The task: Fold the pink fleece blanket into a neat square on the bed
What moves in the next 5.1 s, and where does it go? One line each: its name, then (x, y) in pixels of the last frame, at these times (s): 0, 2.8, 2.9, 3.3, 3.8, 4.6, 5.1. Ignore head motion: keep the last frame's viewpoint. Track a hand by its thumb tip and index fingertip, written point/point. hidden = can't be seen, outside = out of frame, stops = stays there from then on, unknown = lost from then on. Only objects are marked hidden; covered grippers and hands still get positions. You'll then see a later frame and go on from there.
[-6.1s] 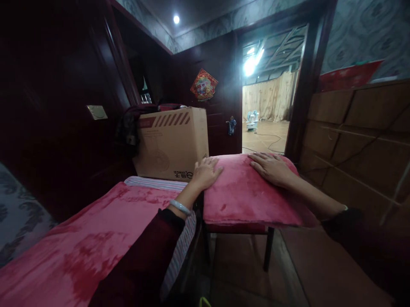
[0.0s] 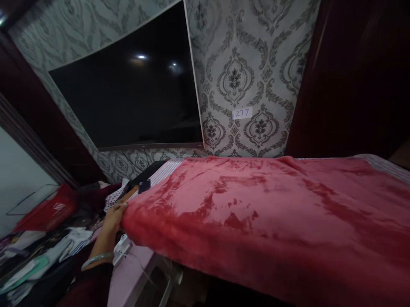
large pink fleece blanket: (275, 213) (257, 197) (257, 197) (256, 195) (249, 197) (248, 192) (249, 196)
left hand: (128, 203)/(128, 207) (180, 162)/(180, 160) stops

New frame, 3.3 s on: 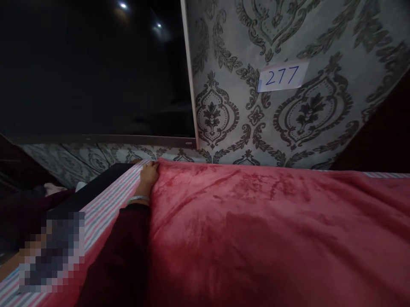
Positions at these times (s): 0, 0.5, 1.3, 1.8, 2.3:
large pink fleece blanket: (288, 239) (287, 257) (274, 234) (269, 231) (274, 234)

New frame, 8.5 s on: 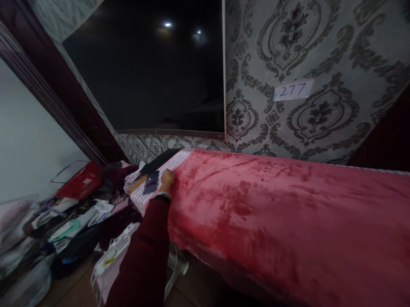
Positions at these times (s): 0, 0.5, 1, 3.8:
large pink fleece blanket: (301, 217) (303, 219) (279, 212) (291, 206)
left hand: (177, 175)/(172, 173) (193, 172)/(191, 166) (220, 178)/(219, 171) (264, 221)/(268, 208)

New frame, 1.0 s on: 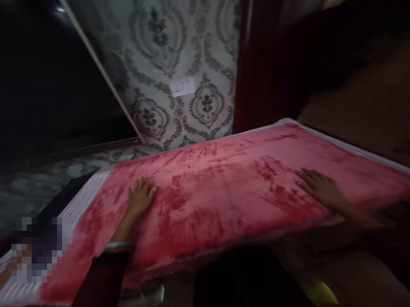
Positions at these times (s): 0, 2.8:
large pink fleece blanket: (208, 192) (216, 181)
left hand: (154, 190)/(152, 182) (203, 205)/(203, 193)
right hand: (301, 181)/(297, 174) (396, 164)/(393, 167)

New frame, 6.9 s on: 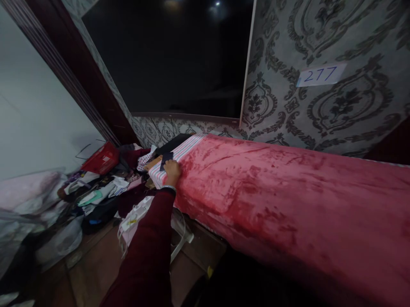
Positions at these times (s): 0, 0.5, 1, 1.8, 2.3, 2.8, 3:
large pink fleece blanket: (301, 200) (301, 201) (318, 203) stops
left hand: (177, 164)/(175, 166) (191, 173)/(190, 165) (215, 177)/(213, 168) (244, 188)/(244, 175) (241, 184)/(242, 174) stops

